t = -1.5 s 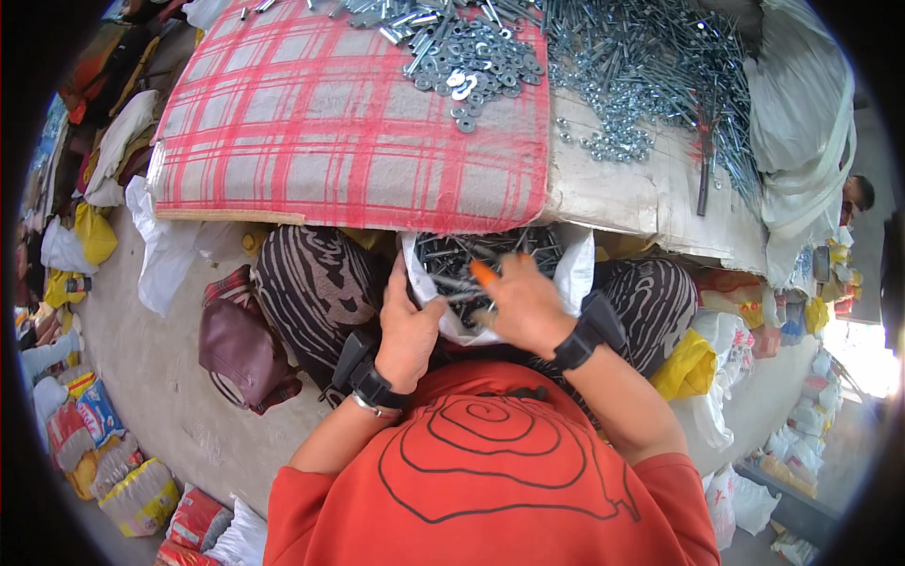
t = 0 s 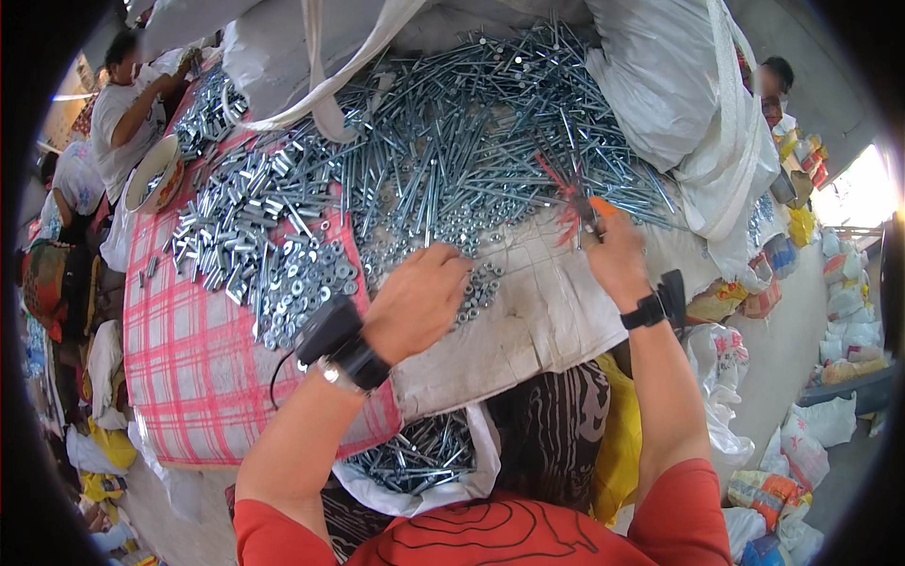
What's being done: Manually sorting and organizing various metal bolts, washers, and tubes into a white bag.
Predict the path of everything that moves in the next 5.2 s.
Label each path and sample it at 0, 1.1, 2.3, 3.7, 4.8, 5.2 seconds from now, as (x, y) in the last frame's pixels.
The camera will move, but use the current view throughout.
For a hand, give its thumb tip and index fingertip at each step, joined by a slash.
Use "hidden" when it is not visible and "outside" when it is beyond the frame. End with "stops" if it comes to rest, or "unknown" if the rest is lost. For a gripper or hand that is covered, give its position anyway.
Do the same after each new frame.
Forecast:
hand rake with red prongs: (580, 207) (592, 165) (534, 87) (519, 188) (542, 174) (542, 174)
left hand: (459, 284)/(468, 263) (461, 362)/(475, 321) (382, 398)/(343, 353) (367, 389)/(336, 345) (361, 406)/(366, 378) (187, 267)/(190, 263)
right hand: (589, 236)/(596, 206) (602, 191)/(606, 179) (553, 127)/(558, 119) (536, 244)/(540, 191) (430, 275)/(424, 259) (426, 304)/(403, 275)

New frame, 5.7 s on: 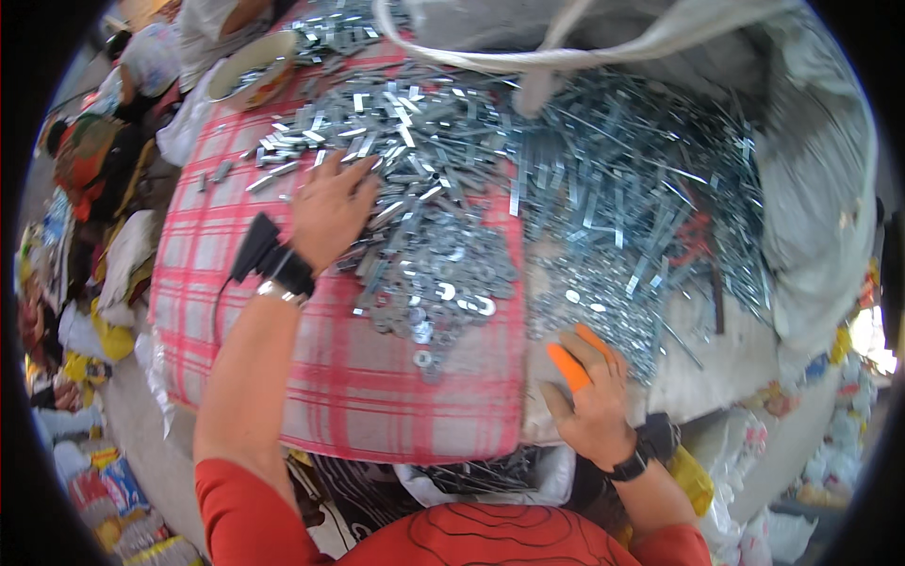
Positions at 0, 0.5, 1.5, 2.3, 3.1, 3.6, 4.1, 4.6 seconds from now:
bunch of short metal tubes: hidden hidden (335, 316) (344, 351) (381, 388) (421, 463) (424, 485) (457, 488)
long steel bolt: hidden hidden (600, 375) (602, 370) (607, 361) (489, 472) (476, 479) (472, 479)
left hand: (372, 185)/(368, 162) (373, 316)/(370, 271) (337, 320)/(324, 310) (319, 352)/(322, 327) (357, 394)/(377, 373) (401, 461)/(424, 447) (440, 484)/(445, 461) (484, 482)/(499, 470)
right hand: (554, 384)/(559, 347) (658, 299)/(671, 268) (591, 384)/(600, 363) (589, 390)/(591, 374) (597, 384)/(597, 367) (521, 492)/(517, 473) (502, 500)/(489, 473) (494, 496)/(515, 461)

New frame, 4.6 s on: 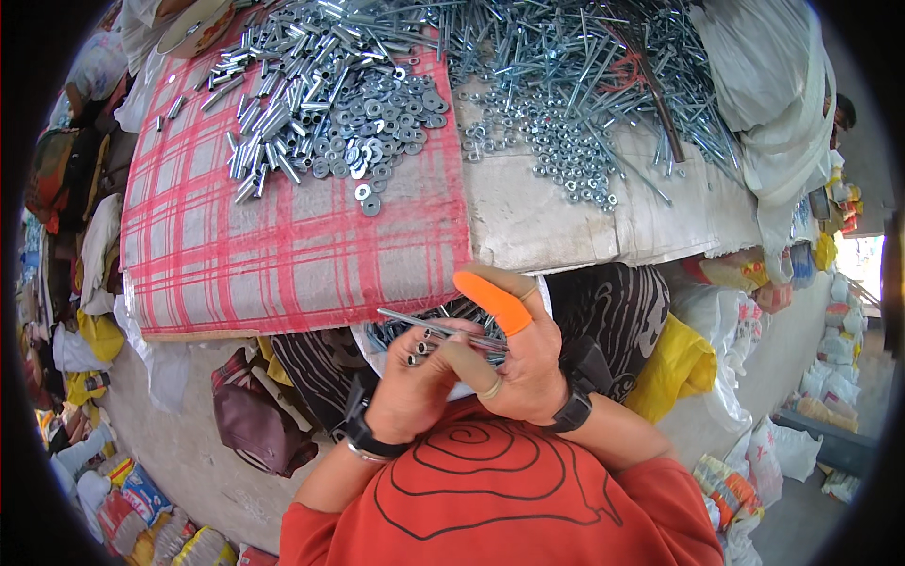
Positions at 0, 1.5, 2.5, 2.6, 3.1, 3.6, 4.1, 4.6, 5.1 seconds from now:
bunch of short metal tubes: (421, 348) (420, 345) (445, 348) (443, 347) (426, 362) (445, 390) (424, 357) (415, 348) (410, 346)
long steel bolt: (431, 325) (429, 292) (468, 298) (468, 296) (469, 331) (494, 327) (466, 297) hidden hidden
flat steel washer: hidden (420, 243) (458, 325) (458, 323) (461, 345) (469, 356) (441, 329) hidden hidden
left hand: (449, 335)/(465, 321) (444, 338)/(456, 320) (465, 342)/(473, 321) (465, 341)/(472, 319) (452, 360)/(455, 344) (439, 350)/(431, 354) (432, 340)/(428, 333) (441, 351)/(452, 330) (439, 358)/(448, 306)
right hand: (457, 339)/(468, 278) (439, 245)/(433, 230) (539, 200)/(542, 194) (530, 215)/(529, 205) (472, 334)/(463, 302) (482, 330)/(419, 300) (554, 209)/(558, 175) (608, 134)/(608, 129) (605, 208)/(594, 185)

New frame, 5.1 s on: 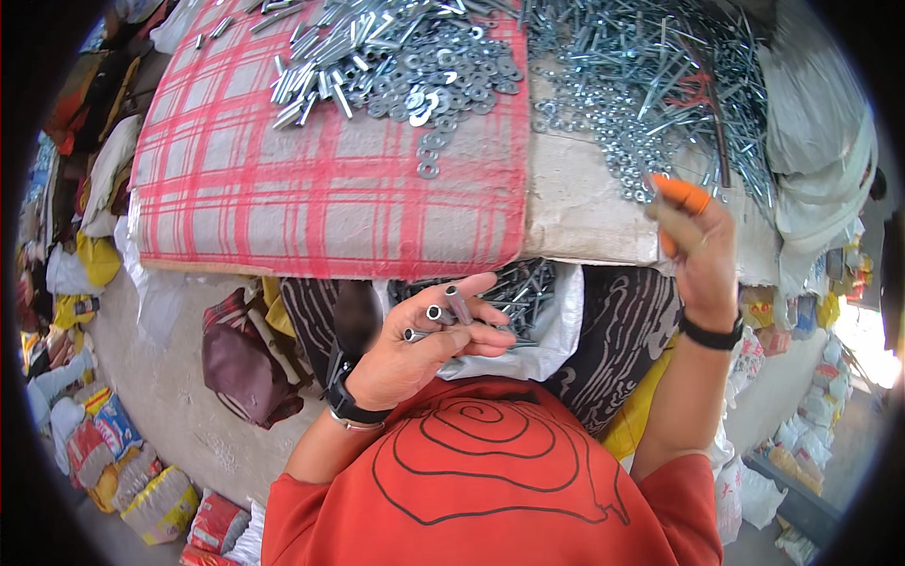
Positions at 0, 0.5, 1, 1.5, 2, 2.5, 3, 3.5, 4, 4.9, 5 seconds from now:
bunch of short metal tubes: (437, 313) (430, 320) (446, 338) (419, 311) (422, 308) (446, 314) (456, 320) (454, 318) (473, 322) (469, 333) (495, 356)
long steel bolt: (659, 198) (483, 314) (422, 309) (424, 254) (432, 253) (472, 263) (492, 278) (482, 273) (510, 289) (532, 264) (565, 293)
flat steel washer: hidden hidden hidden (436, 177) (457, 198) (482, 224) (472, 299) (473, 300) (485, 309) (504, 310) hidden
left hand: (467, 330)/(483, 278) (452, 319)/(457, 272) (475, 333)/(500, 319) (451, 299)/(468, 284) (456, 297)/(470, 288) (476, 305)/(488, 291) (473, 309)/(473, 292) (481, 312)/(493, 297) (487, 319)/(485, 300) (507, 334)/(503, 326) (517, 345)/(514, 330)
right hand: (654, 213)/(646, 188) (531, 340)/(517, 309) (469, 322)/(477, 259) (542, 137)/(545, 118) (462, 188)/(446, 171) (498, 232)/(491, 214) (513, 255)/(505, 249) (583, 147)/(586, 131) (547, 287)/(535, 267) (513, 293)/(497, 263) (497, 295)/(479, 258)

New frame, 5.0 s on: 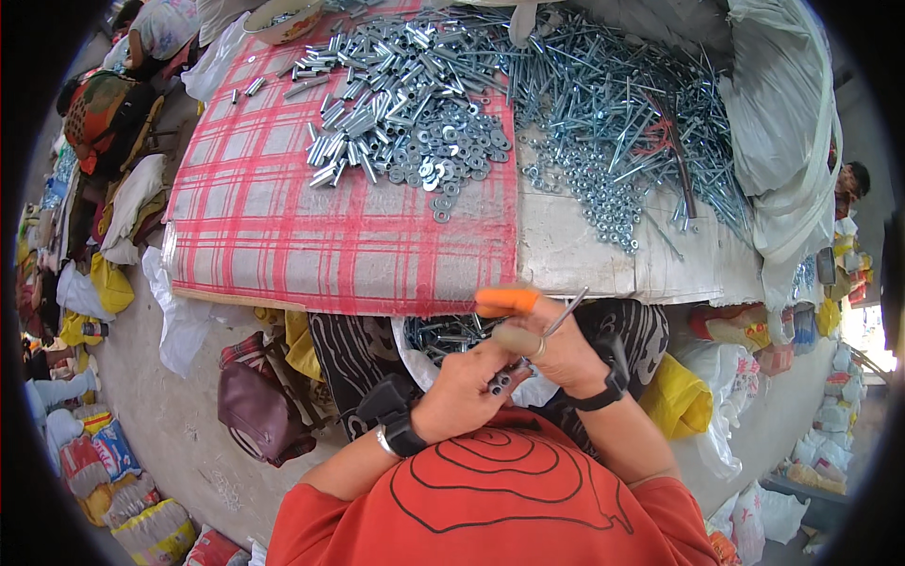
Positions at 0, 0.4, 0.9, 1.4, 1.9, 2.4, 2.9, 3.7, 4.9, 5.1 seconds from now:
bunch of short metal tubes: (499, 382) (451, 350) (441, 360) (441, 356) (460, 367) (465, 378) (455, 364) (433, 354) (463, 354) (470, 358)
long steel bolt: (556, 324) (475, 319) hidden hidden hidden hidden hidden hidden hidden hidden
long steel bolt: hidden hidden (646, 220) (626, 257) (484, 356) (490, 354) (434, 314) (441, 307) (482, 306) (489, 317)
flat steel washer: hidden hidden hidden hidden hidden hidden hidden (450, 226) (488, 271) (500, 286)
left hand: (518, 372)/(515, 359) (470, 326)/(464, 335) (452, 351)/(451, 339) (469, 357)/(479, 328) (454, 362)/(472, 319) (471, 367)/(486, 333) (474, 352)/(489, 351) (462, 341)/(480, 332) (487, 347)/(497, 337) (493, 355)/(501, 340)
right hand: (498, 327)/(483, 300) (530, 335)/(478, 318) (659, 238)/(655, 221) (637, 267)/(637, 256) (522, 368)/(510, 352) (518, 361)/(517, 350) (469, 345)/(471, 282) (559, 200)/(565, 194) (498, 276)/(498, 264) (514, 293)/(513, 277)

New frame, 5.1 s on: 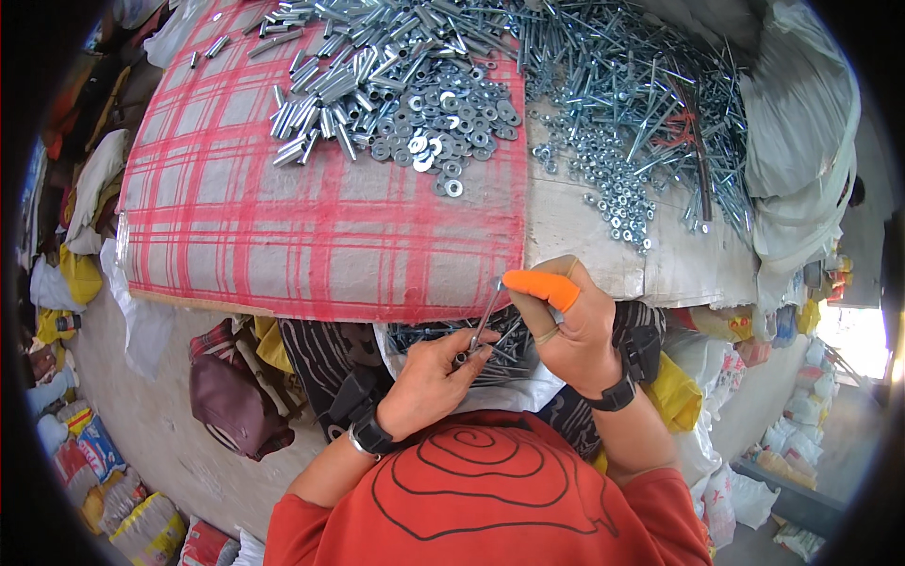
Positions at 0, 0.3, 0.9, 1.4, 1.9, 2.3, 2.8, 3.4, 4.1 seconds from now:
bunch of short metal tubes: (461, 358) (462, 364) (463, 366) (462, 367) (430, 328) (437, 326) (448, 337) (460, 350) hidden
long steel bolt: (485, 317) (503, 330) (489, 322) (510, 339) (456, 314) (454, 300) hidden hidden hidden
long steel bolt: hidden hidden hidden hidden hidden hidden hidden (612, 230) (478, 358)
flat steel washer: (501, 284) (474, 345) (476, 348) (477, 354) (445, 302) (450, 303) hidden hidden hidden
left hand: (486, 356)/(494, 338) (471, 353)/(476, 334) (488, 361)/(496, 349) (479, 366)/(480, 343) (457, 335)/(456, 337) (469, 335)/(464, 332) (453, 356)/(455, 336) (462, 386)/(491, 333) (441, 360)/(457, 327)
right hand: (518, 295)/(519, 279) (530, 313)/(525, 300) (631, 255)/(641, 249) (540, 338)/(535, 313) (525, 401)/(490, 330) (557, 355)/(498, 301) (644, 182)/(652, 174) (604, 239)/(611, 221) (519, 375)/(510, 356)

